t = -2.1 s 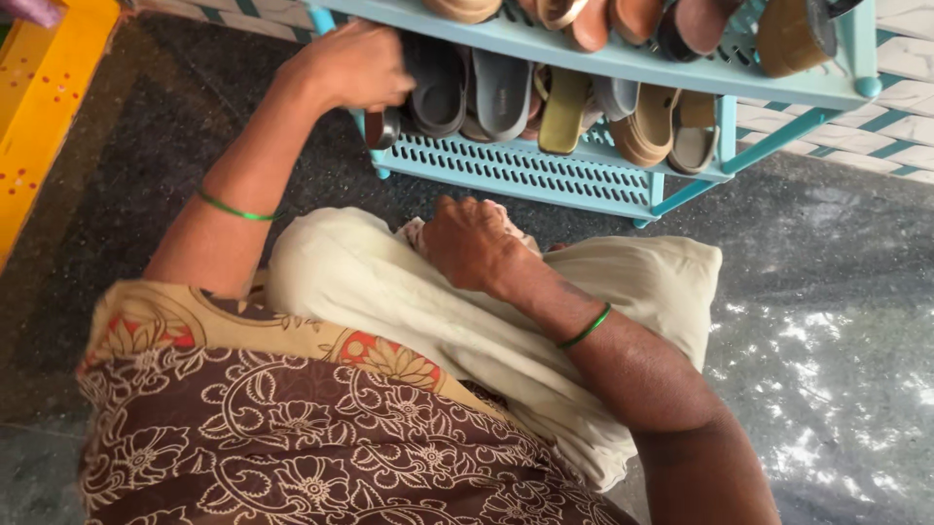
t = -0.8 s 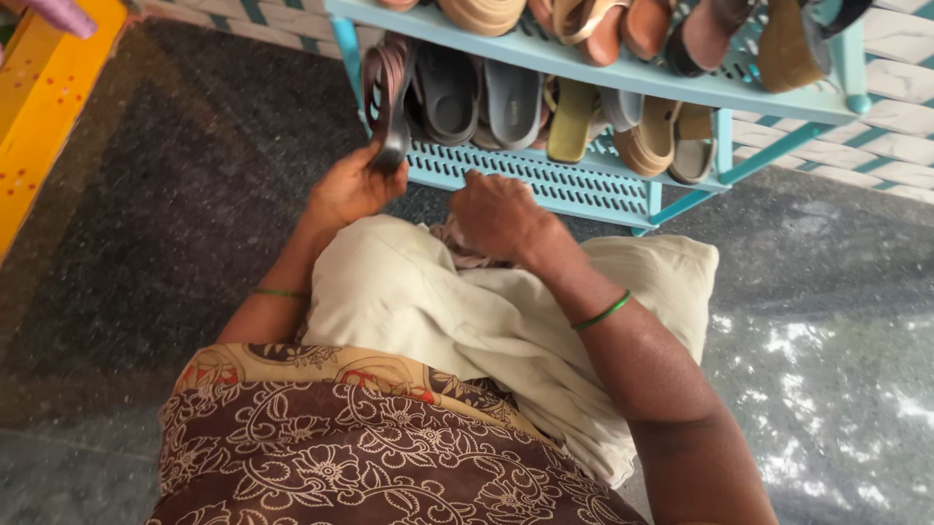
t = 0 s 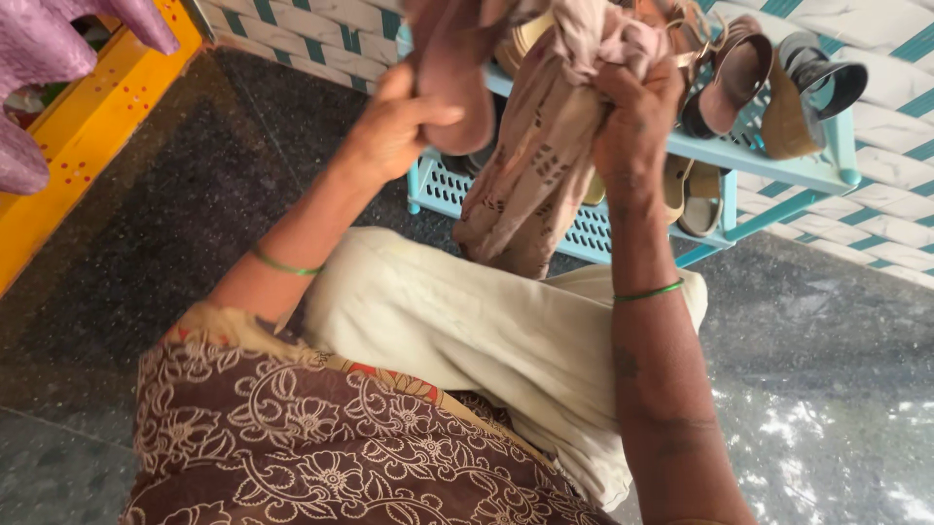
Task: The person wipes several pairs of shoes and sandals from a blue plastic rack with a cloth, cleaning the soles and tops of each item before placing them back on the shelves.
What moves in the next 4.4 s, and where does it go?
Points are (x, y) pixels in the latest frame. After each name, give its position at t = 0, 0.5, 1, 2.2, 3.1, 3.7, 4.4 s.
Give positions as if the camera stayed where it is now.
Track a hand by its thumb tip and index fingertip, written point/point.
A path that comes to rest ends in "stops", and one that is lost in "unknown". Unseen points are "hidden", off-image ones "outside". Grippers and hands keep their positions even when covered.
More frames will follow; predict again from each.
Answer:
mauve-brown strappy sandal: (452, 66) (535, 15) (544, 54) (546, 36) (559, 31) (517, 34) (457, 3)
pinkish patterned cloth: (543, 139) (550, 134) (555, 169) (551, 171) (588, 142) (554, 131) (480, 131)
left hand: (453, 113)/(459, 51) (535, 68)/outside (532, 102)/(537, 24) (508, 114)/(531, 37) (495, 99)/(517, 42) (505, 49)/(520, 9) outside
right hand: (594, 75)/(604, 24) outside outside (617, 1)/outside outside (605, 13)/outside (500, 88)/(499, 48)

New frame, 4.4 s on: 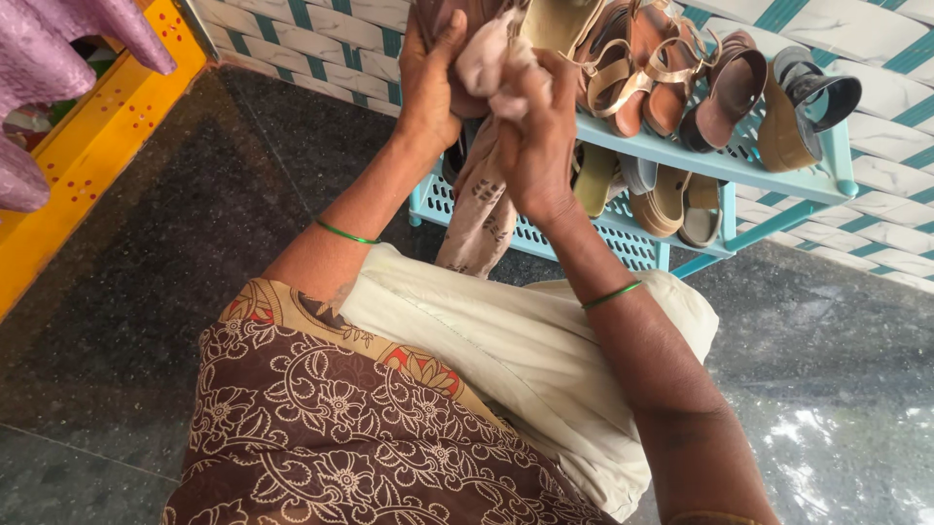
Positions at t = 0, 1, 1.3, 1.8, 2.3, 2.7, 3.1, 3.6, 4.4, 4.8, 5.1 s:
mauve-brown strappy sandal: (464, 36) (493, 34) (488, 62) (513, 68) (526, 67) (567, 40) (562, 74) (536, 33) (549, 72) (528, 73) (482, 56)
pinkish patterned cloth: (487, 160) (487, 197) (545, 177) (518, 180) (559, 164) (522, 212) (554, 200) (525, 217) (572, 160) (535, 173) (493, 173)
left hand: (455, 25)/outside (444, 19)/outside (456, 45)/(498, 13) (493, 55)/(502, 14) (510, 74)/(504, 19) (508, 98)/(498, 90) (528, 107)/(495, 18) (494, 84)/(478, 5) (507, 92)/(520, 25) (510, 71)/(495, 4) (469, 33)/(461, 5)
right hand: (507, 119)/(506, 81) (489, 142)/(481, 115) (599, 73)/(601, 53) (552, 83)/(564, 61) (643, 41)/(660, 28) (520, 113)/(512, 78) (638, 46)/(622, 17) (515, 99)/(503, 60) (671, 28)/(678, 35) (610, 46)/(599, 45) (532, 102)/(524, 91)

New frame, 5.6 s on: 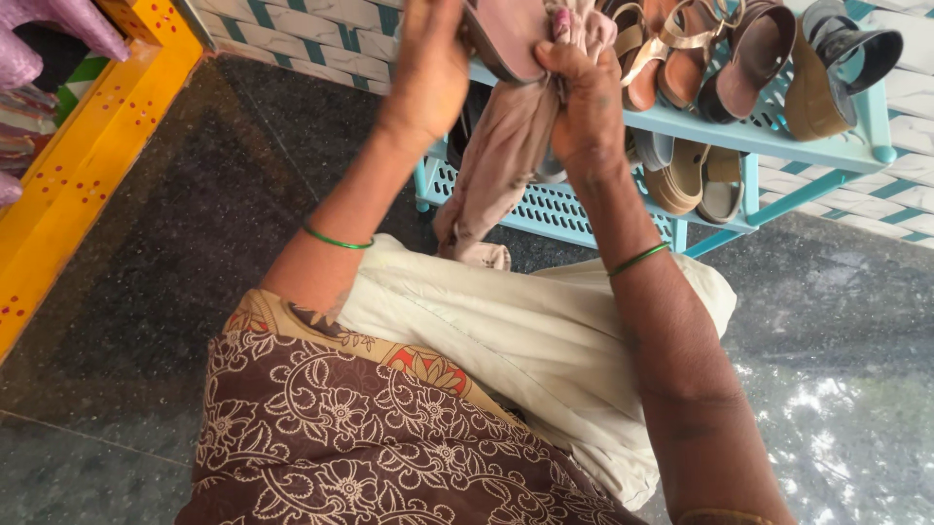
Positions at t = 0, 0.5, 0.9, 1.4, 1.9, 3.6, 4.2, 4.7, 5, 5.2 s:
mauve-brown strappy sandal: (508, 32) (472, 29) (463, 14) (520, 35) (564, 44) (560, 44) (469, 50) (467, 35) (496, 69) (481, 65)
pinkish patterned cloth: (504, 143) (478, 155) (478, 149) (518, 145) hidden hidden (505, 141) (483, 162) (508, 176) (504, 160)
left hand: outside (491, 10)/outside (493, 16)/outside (519, 36)/outside (528, 97)/outside (517, 96)/outside (468, 7)/outside outside (469, 33)/(479, 20) (467, 16)/(473, 12)
right hand: (553, 48)/(556, 21) (536, 54)/(511, 39) (499, 79)/(519, 38) (593, 27)/outside unknown

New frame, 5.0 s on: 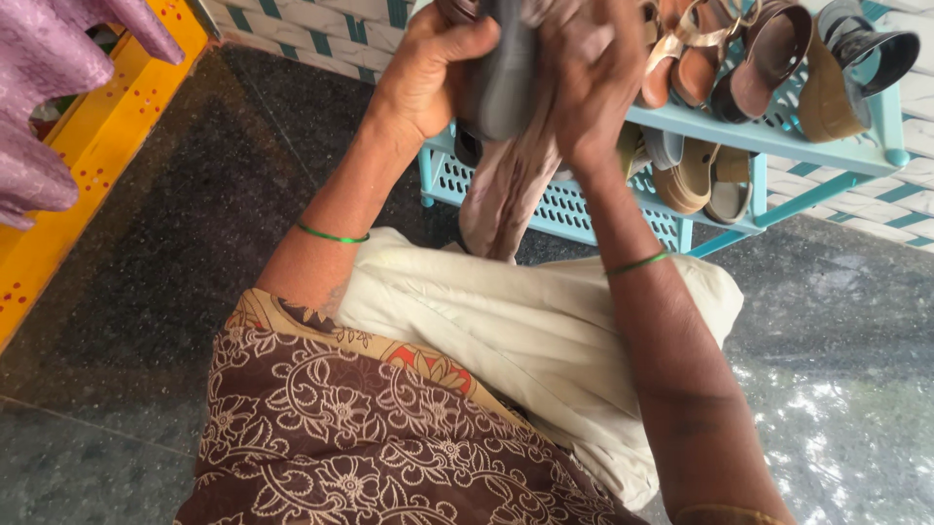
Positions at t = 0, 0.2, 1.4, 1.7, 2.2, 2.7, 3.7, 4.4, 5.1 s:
mauve-brown strappy sandal: (505, 66) (489, 62) (493, 60) (468, 25) (514, 46) (579, 44) (500, 37) outside (520, 46)
pinkish patterned cloth: (514, 175) (510, 158) (520, 161) (487, 169) (531, 169) (595, 139) (491, 175) (504, 156) (542, 152)
left hand: (478, 29)/(489, 16) (476, 11)/(482, 7) outside/(486, 0) outside (542, 127)/(519, 12) (531, 128)/(519, 44) (488, 3)/outside outside (485, 23)/outside
right hand: (558, 37)/outside (552, 31)/(561, 13) (549, 7)/outside (484, 123)/(457, 103) (572, 36)/outside outside (505, 90)/(509, 53) (497, 133)/(493, 103) (613, 14)/outside

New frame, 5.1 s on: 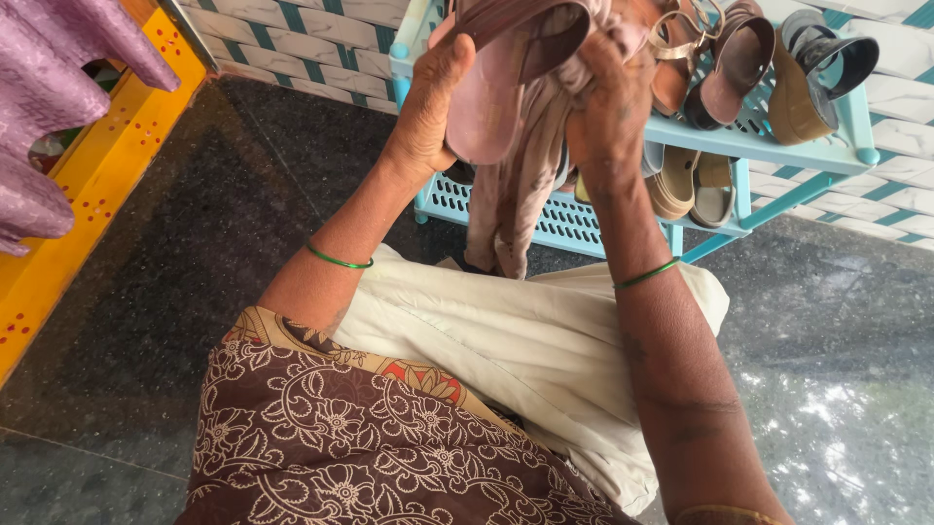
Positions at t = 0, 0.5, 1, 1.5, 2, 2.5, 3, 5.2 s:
mauve-brown strappy sandal: (499, 70) (487, 61) (511, 48) (495, 78) (482, 110) (495, 92) (521, 70) (540, 73)
pinkish patterned cloth: (525, 168) (531, 156) (534, 160) (525, 211) (501, 172) (528, 196) (538, 174) (553, 173)
left hand: (463, 51)/(507, 16) (445, 41)/(487, 14) (480, 69)/(495, 16) (483, 80)/(505, 30) (456, 66)/(502, 75) (504, 104)/(506, 50) (486, 96)/(509, 61) (515, 119)/(522, 68)
right hand: (584, 38)/(575, 25) (559, 65)/(552, 49) (608, 45)/(603, 38) (552, 78)/(555, 45) (508, 97)/(514, 53) (540, 60)/(541, 7) (609, 28)/(604, 25) outside

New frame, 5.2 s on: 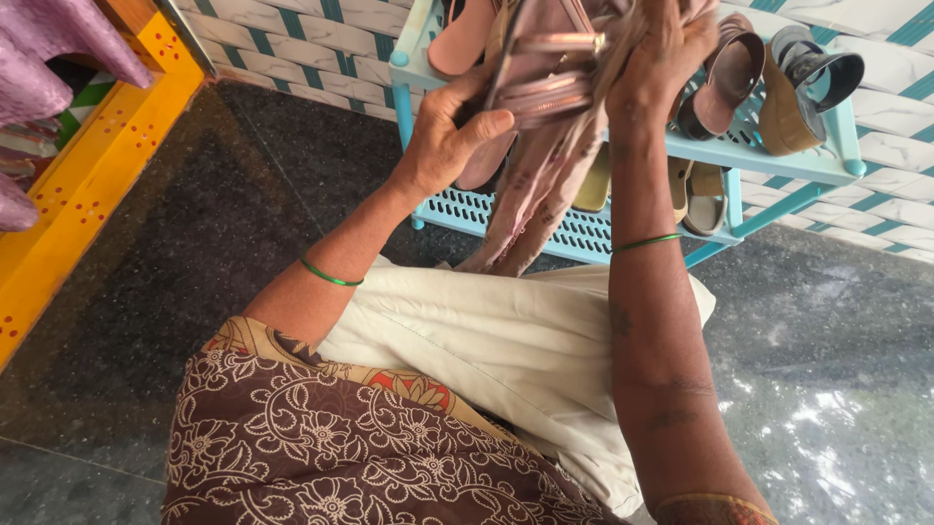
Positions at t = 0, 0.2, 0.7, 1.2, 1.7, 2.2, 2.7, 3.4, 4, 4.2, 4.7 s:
mauve-brown strappy sandal: (534, 76) (535, 80) (468, 74) (460, 77) (517, 94) (507, 90) (472, 76) (466, 76) (458, 44) (449, 32) (515, 46)
pinkish patterned cloth: (549, 175) (515, 196) (471, 184) (479, 178) (537, 173) (525, 175) (487, 178) (462, 186) (467, 178) (471, 187) (533, 165)
left hand: (510, 122)/(517, 71) (508, 127)/(524, 66) (441, 51)/(454, 25) (451, 59)/(457, 31) (499, 107)/(516, 73) (490, 91)/(503, 59) (457, 47)/(456, 24) (420, 24)/(448, 11) (449, 31)/(454, 10) (443, 40)/(458, 12) (517, 172)/(488, 38)
right hand: outside (629, 21)/(603, 32) (533, 54)/(509, 41) (507, 83)/(518, 92) outside/(646, 19) outside/(617, 11) (515, 92)/(514, 65) (498, 90)/(484, 76) (458, 142)/(459, 110) (466, 98)/(470, 67) outside

